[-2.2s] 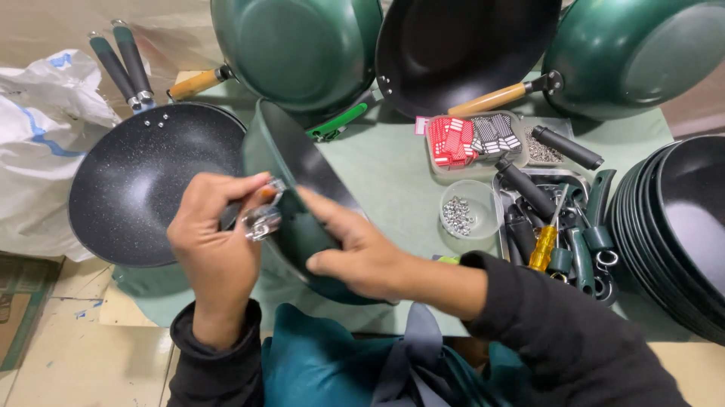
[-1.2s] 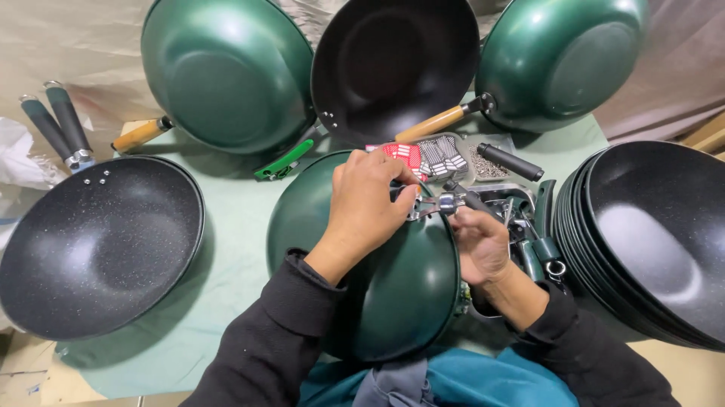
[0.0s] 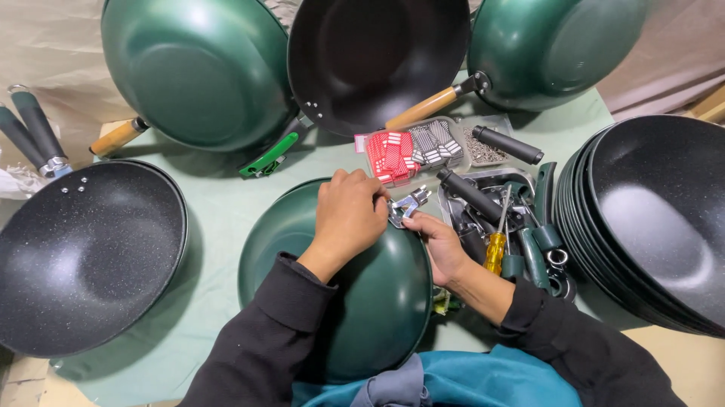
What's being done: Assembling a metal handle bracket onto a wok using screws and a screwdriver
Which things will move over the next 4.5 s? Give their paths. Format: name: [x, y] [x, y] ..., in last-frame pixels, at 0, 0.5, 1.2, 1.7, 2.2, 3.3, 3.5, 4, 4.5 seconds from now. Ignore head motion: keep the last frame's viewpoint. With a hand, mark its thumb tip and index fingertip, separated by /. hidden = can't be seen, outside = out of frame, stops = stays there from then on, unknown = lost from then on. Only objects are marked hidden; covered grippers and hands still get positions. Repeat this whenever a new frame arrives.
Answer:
right hand: [406, 224]/[410, 228] [405, 223]/[409, 227] [392, 222]/[388, 219] [388, 222]/[385, 221] [393, 224]/[390, 222] [394, 225]/[390, 226] [393, 222]/[388, 222] [393, 219]/[392, 223] [396, 221]/[396, 224]

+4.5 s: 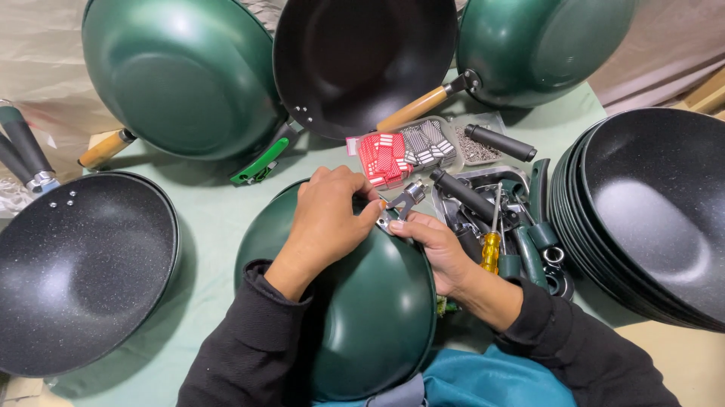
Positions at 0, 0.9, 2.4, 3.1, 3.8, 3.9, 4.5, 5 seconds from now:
green wok with black interior: [335, 287] [325, 269] stops

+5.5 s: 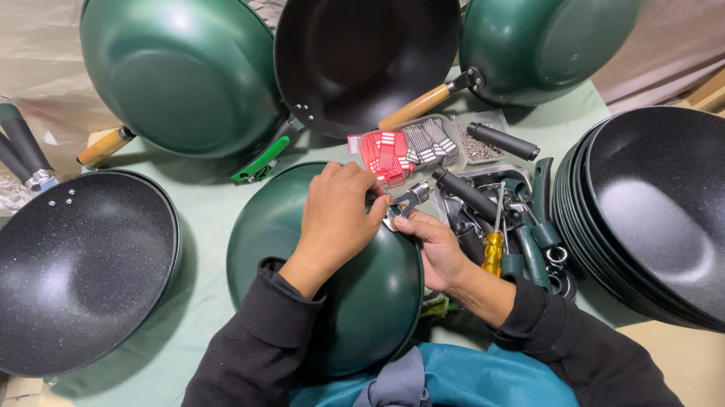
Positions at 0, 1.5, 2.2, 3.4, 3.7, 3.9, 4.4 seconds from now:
left hand: [385, 199]/[377, 201] [385, 200]/[377, 202] [380, 198]/[374, 202] [383, 198]/[377, 203] [382, 199]/[378, 201] [375, 193]/[378, 199] [361, 194]/[374, 196]

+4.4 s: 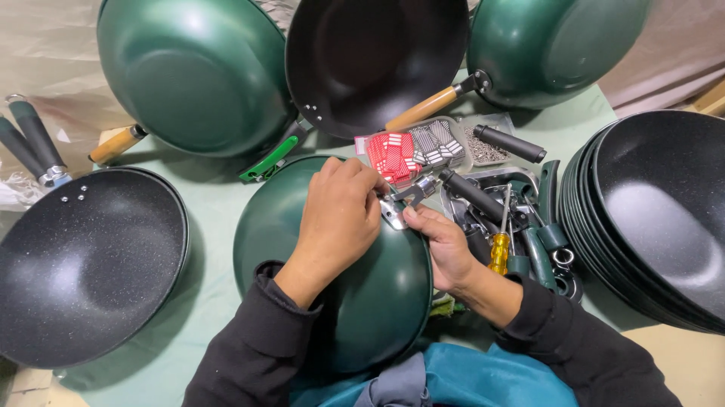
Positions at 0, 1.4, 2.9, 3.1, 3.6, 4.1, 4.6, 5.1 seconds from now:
green wok with black interior: [333, 263] [276, 240] [300, 237] [300, 238] [299, 238] [299, 237] [292, 238] [293, 237]
metal handle bracket: [411, 197] [248, 327] [239, 340] [236, 340] [222, 329] [218, 323] [203, 317] [203, 315]
left hand: [368, 193]/[381, 195] [240, 303]/[229, 303] [240, 314]/[239, 319] [240, 316]/[238, 317] [236, 315]/[227, 308] [234, 312]/[222, 301] [224, 303]/[211, 296] [223, 302]/[211, 297]
right hand: [405, 211]/[402, 220] [269, 326]/[244, 294] [261, 351]/[241, 306] [259, 345]/[239, 306] [241, 342]/[232, 299] [329, 255]/[313, 245] [420, 218]/[417, 215] [416, 225]/[409, 224]

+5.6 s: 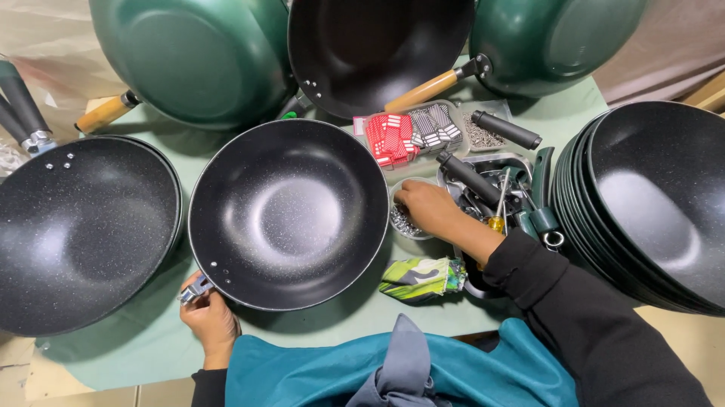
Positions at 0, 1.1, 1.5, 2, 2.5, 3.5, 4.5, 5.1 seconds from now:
metal handle bracket: [196, 289] [198, 288] [200, 289] [203, 294] [210, 298] [212, 296] [200, 296] [202, 296]
small silver screw: hidden hidden [404, 187] [257, 245] [230, 276] stops
left hand: [216, 280]/[203, 271] [216, 280]/[205, 270] [218, 283]/[206, 272] [227, 286]/[208, 277] [236, 299]/[225, 287] [235, 294]/[229, 286] [234, 285]/[220, 285] [231, 292]/[217, 288]
right hand: [413, 206]/[407, 205] [408, 208]/[412, 206] [407, 191]/[409, 191] [260, 247]/[256, 243] [228, 278]/[228, 277] [230, 276]/[230, 275] [410, 213]/[408, 211] [409, 212]/[406, 215]

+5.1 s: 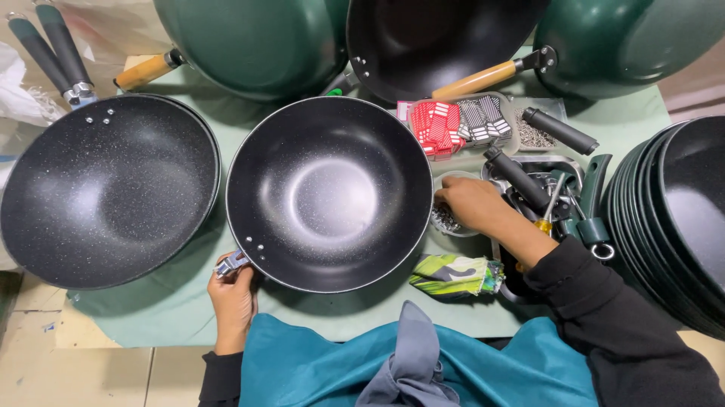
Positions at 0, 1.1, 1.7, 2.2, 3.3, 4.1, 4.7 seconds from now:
left hand: [262, 264]/[249, 258] [260, 278]/[256, 260] [182, 300]/[177, 300] [257, 271]/[254, 271] [265, 266]/[260, 257] stops
right hand: [447, 202]/[442, 205] [267, 270]/[267, 267] [261, 272]/[262, 242] [286, 291]/[268, 244] [286, 286]/[267, 247] [281, 289]/[268, 247] [277, 255]/[267, 244]

